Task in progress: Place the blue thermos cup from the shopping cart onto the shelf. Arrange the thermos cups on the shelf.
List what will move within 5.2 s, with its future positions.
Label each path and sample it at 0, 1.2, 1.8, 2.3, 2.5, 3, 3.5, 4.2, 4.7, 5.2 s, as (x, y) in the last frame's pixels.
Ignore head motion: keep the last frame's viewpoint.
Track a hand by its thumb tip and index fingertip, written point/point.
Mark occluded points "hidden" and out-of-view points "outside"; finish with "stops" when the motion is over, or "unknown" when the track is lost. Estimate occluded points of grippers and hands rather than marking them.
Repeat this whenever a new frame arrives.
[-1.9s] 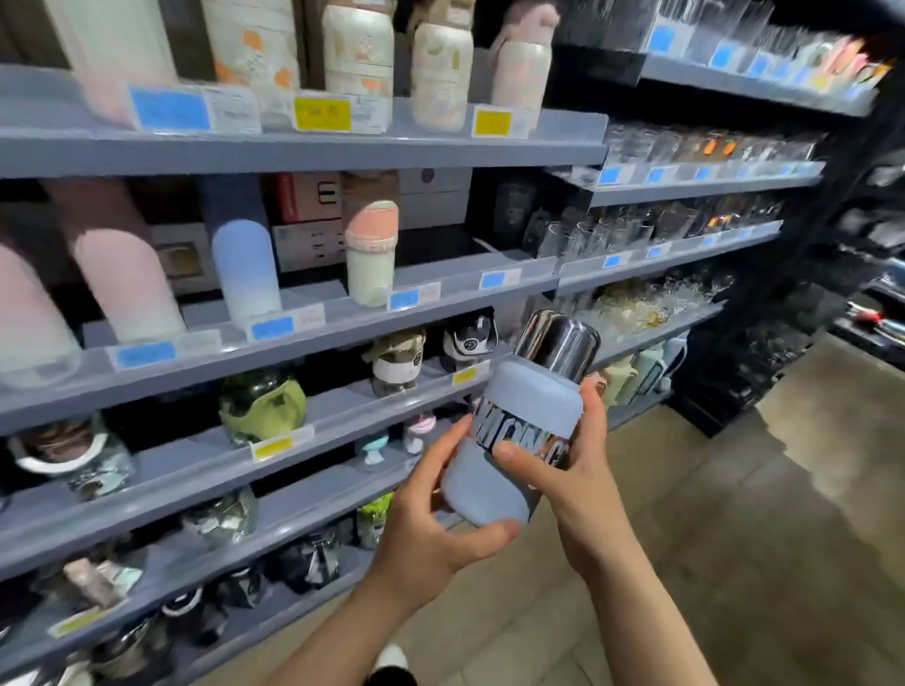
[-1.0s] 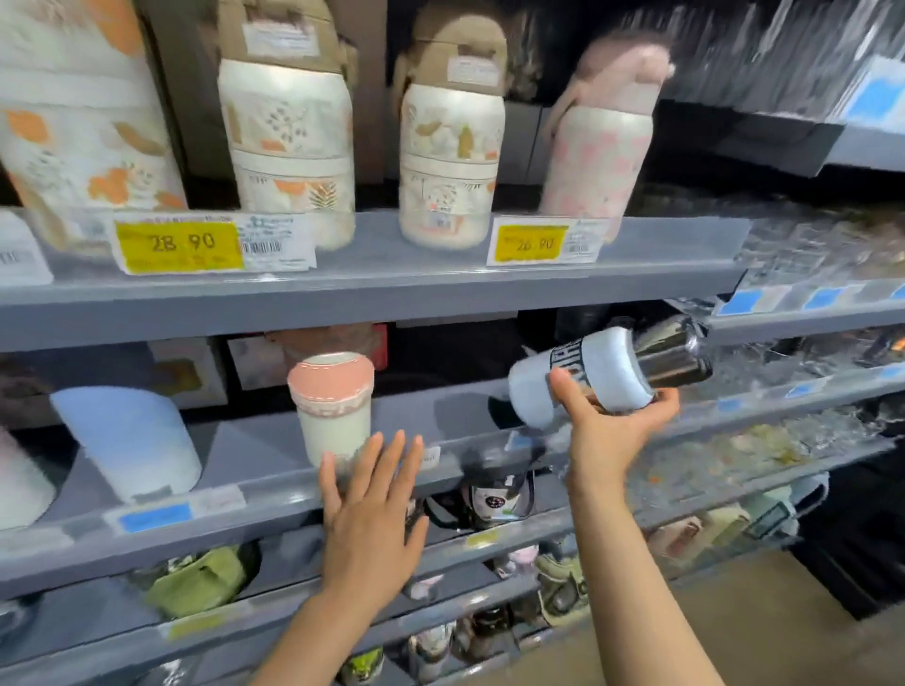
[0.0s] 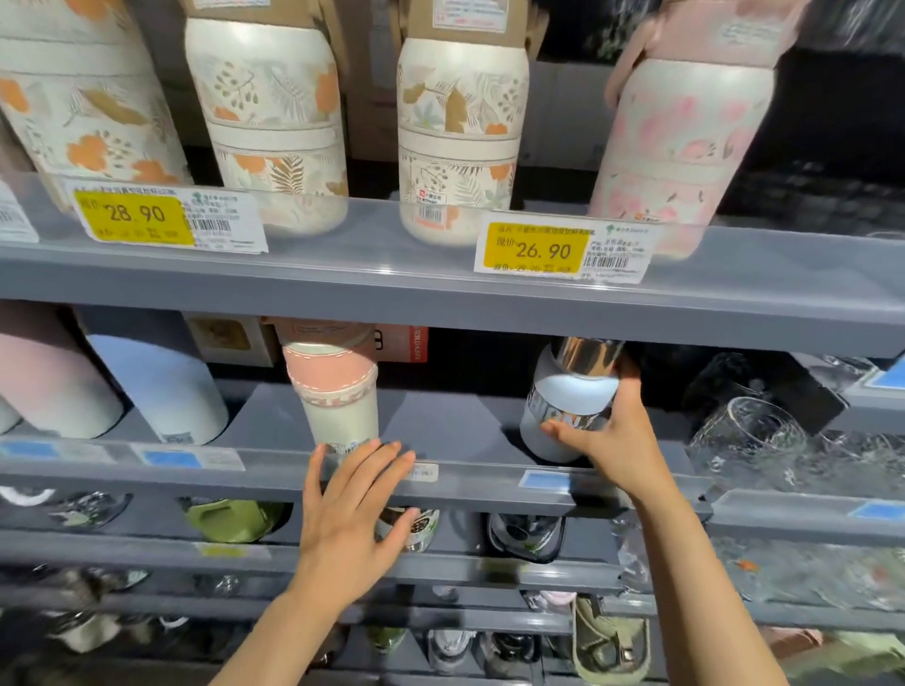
light blue thermos with steel lid: (571, 396) (241, 542) hidden hidden hidden hidden hidden hidden hidden hidden
left hand: (412, 503)/(408, 452) outside unknown
right hand: (543, 429)/(588, 374) outside outside unknown

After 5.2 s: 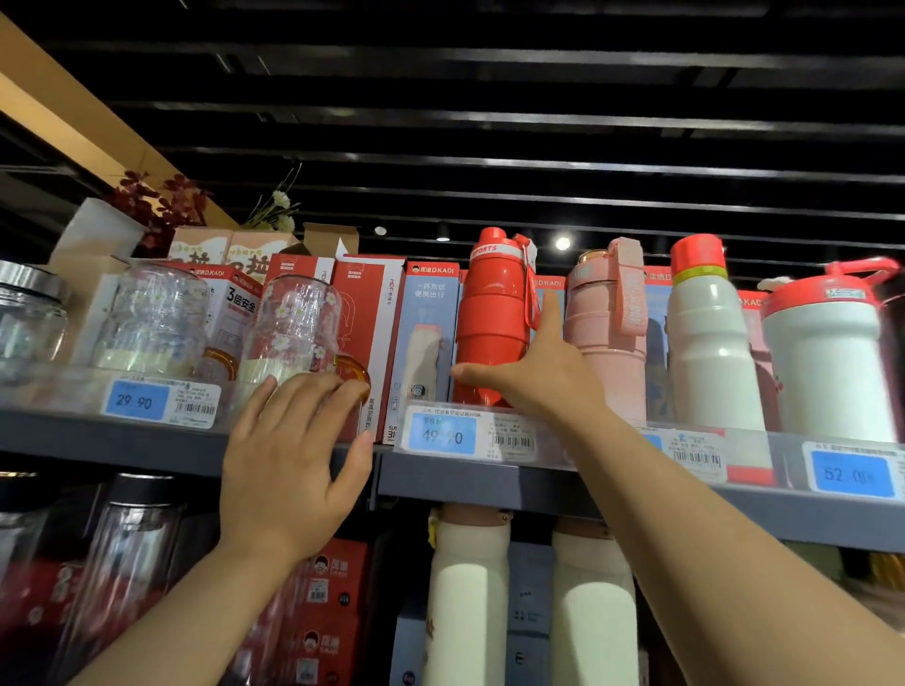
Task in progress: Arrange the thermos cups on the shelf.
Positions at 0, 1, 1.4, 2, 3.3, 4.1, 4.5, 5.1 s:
left hand: (359, 424)/(354, 386) (358, 423)/(355, 385) (357, 423)/(354, 385) (358, 423)/(354, 387) (494, 424)/(472, 358) (492, 426)/(480, 358) stops
right hand: (452, 365)/(543, 289) (469, 374)/(525, 288) (460, 368)/(518, 283) (448, 369)/(505, 281) (580, 384)/(623, 303) (561, 382)/(635, 294) (591, 373)/(628, 309) (566, 393)/(644, 307)

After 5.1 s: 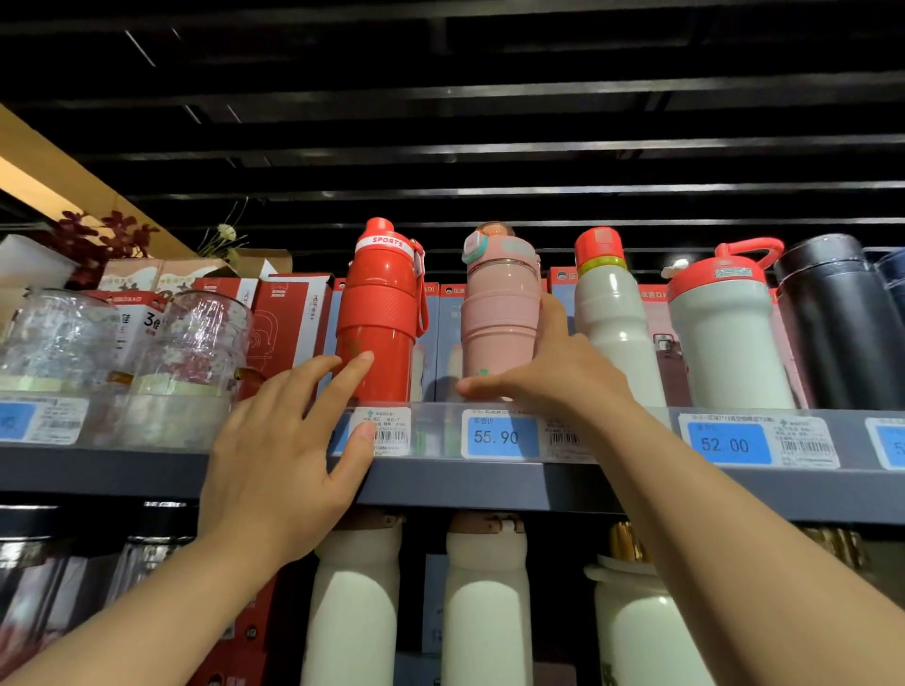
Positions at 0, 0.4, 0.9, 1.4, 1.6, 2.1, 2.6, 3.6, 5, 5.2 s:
white cartoon bottle with red cap: (617, 328) (617, 328) (617, 328) (617, 328) (617, 328) (614, 337) (636, 331) (630, 333) stops
left hand: (359, 419)/(359, 354) (346, 424)/(344, 381) (346, 431)/(339, 397) (346, 435)/(340, 397) (346, 432)/(338, 398) (553, 448)/(540, 387) (545, 447)/(530, 400) stops
right hand: (455, 386)/(540, 298) (462, 388)/(533, 298) (458, 396)/(524, 301) (477, 384)/(520, 310) (495, 343)/(552, 277) (569, 395)/(629, 282) (625, 382)/(644, 271) (621, 383)/(672, 291) (609, 392)/(636, 300) (606, 390)/(650, 296)

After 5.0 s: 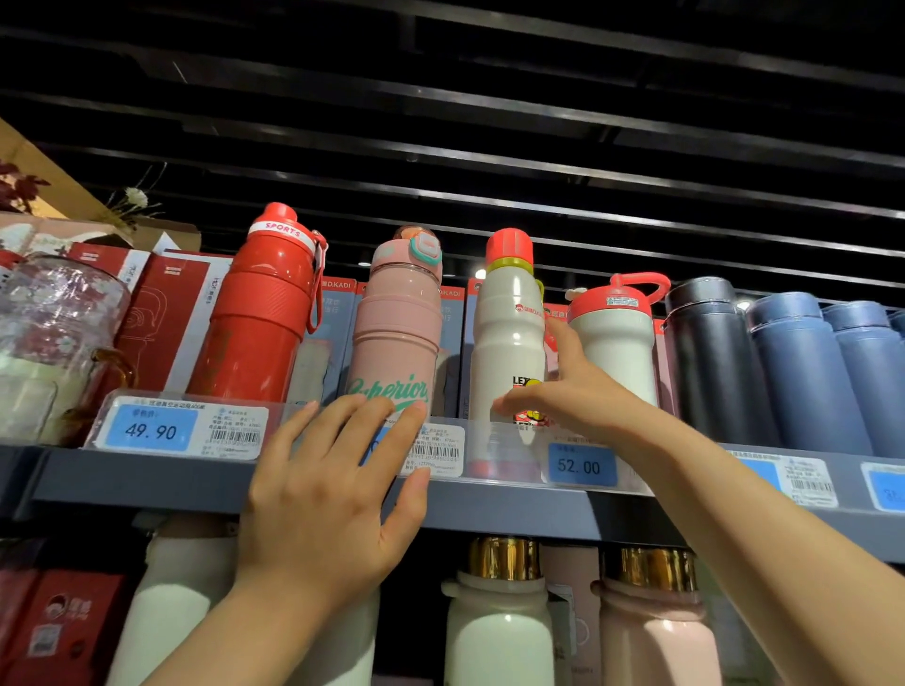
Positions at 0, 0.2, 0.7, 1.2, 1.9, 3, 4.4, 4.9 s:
white cherry-print tumbler with red lid: (617, 361) (617, 361) (617, 361) (615, 366) (619, 363) (628, 365) (632, 376) (632, 376)
left hand: (408, 455)/(408, 403) (407, 454)/(407, 403) (407, 454)/(407, 404) (405, 456)/(405, 402) (407, 457)/(407, 403) (407, 453)/(407, 401) (679, 489)/(658, 421) (690, 485)/(651, 431)
right hand: (489, 407)/(531, 319) (486, 405)/(543, 316) (470, 409)/(531, 339) (584, 391)/(652, 325) (614, 413)/(652, 339) (588, 418)/(664, 331) (720, 394)/(769, 328) (712, 404)/(758, 321)

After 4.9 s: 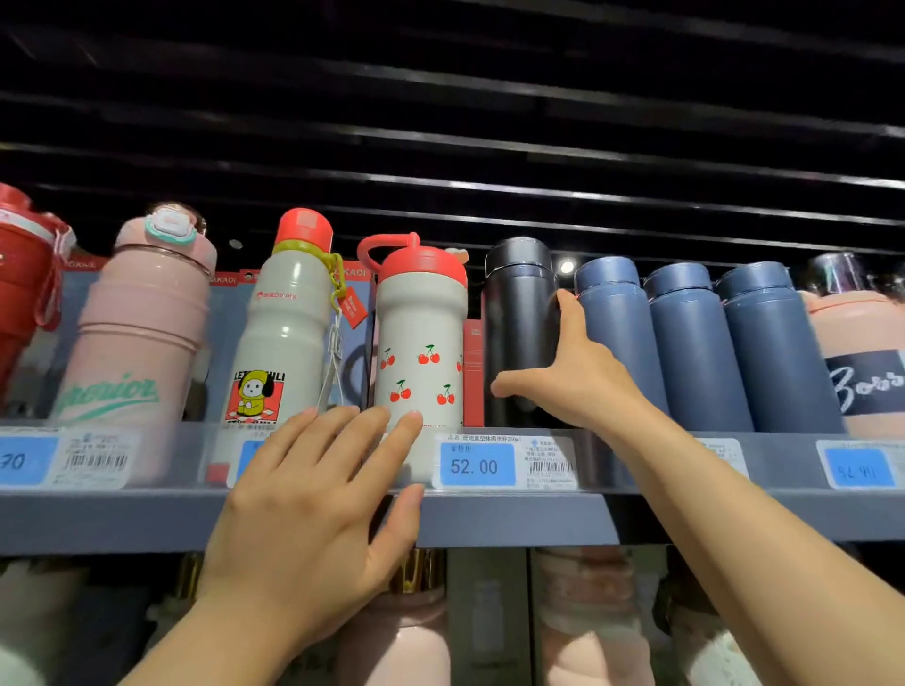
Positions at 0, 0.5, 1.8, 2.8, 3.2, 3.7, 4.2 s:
right hand: (497, 382)/(558, 288) (487, 383)/(566, 285) (480, 388)/(568, 285) (480, 392)/(566, 281) (496, 383)/(577, 287) (522, 373)/(587, 277) (512, 383)/(577, 289)

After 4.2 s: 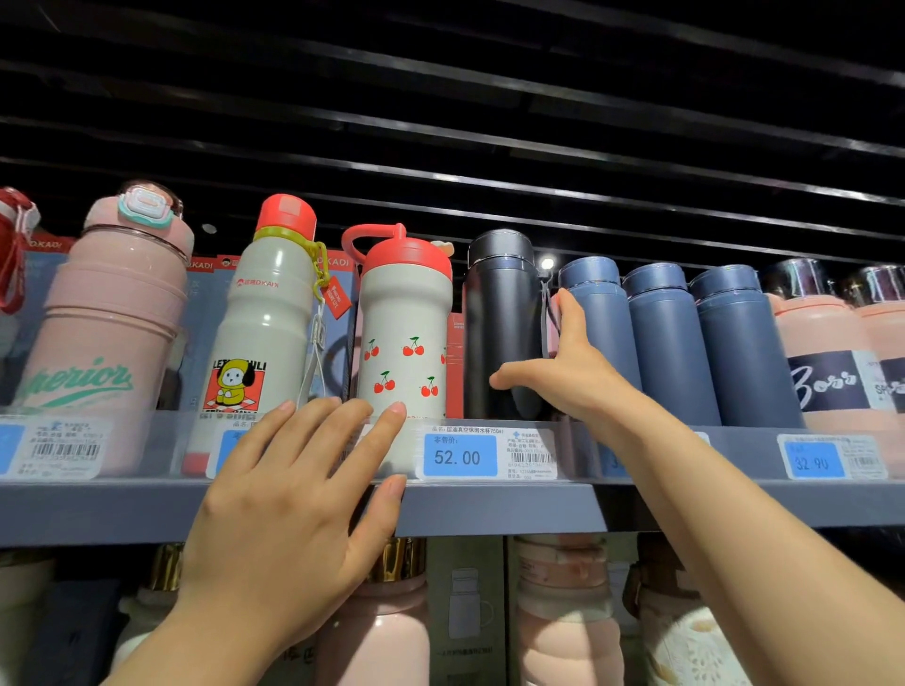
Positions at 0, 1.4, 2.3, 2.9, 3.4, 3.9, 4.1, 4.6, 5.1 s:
left hand: (388, 461)/(376, 408) (389, 463)/(374, 410) (458, 455)/(430, 428) (459, 455)/(426, 422) (463, 454)/(426, 424) (480, 448)/(426, 424) (477, 449)/(421, 425) (575, 456)/(531, 421) (570, 451)/(524, 417)
right hand: (495, 377)/(560, 286) (474, 388)/(528, 313) (564, 389)/(635, 300) (581, 381)/(660, 311) (568, 384)/(631, 335) (559, 379)/(625, 335) (642, 339)/(688, 318) (656, 367)/(706, 353) (637, 402)/(681, 337)

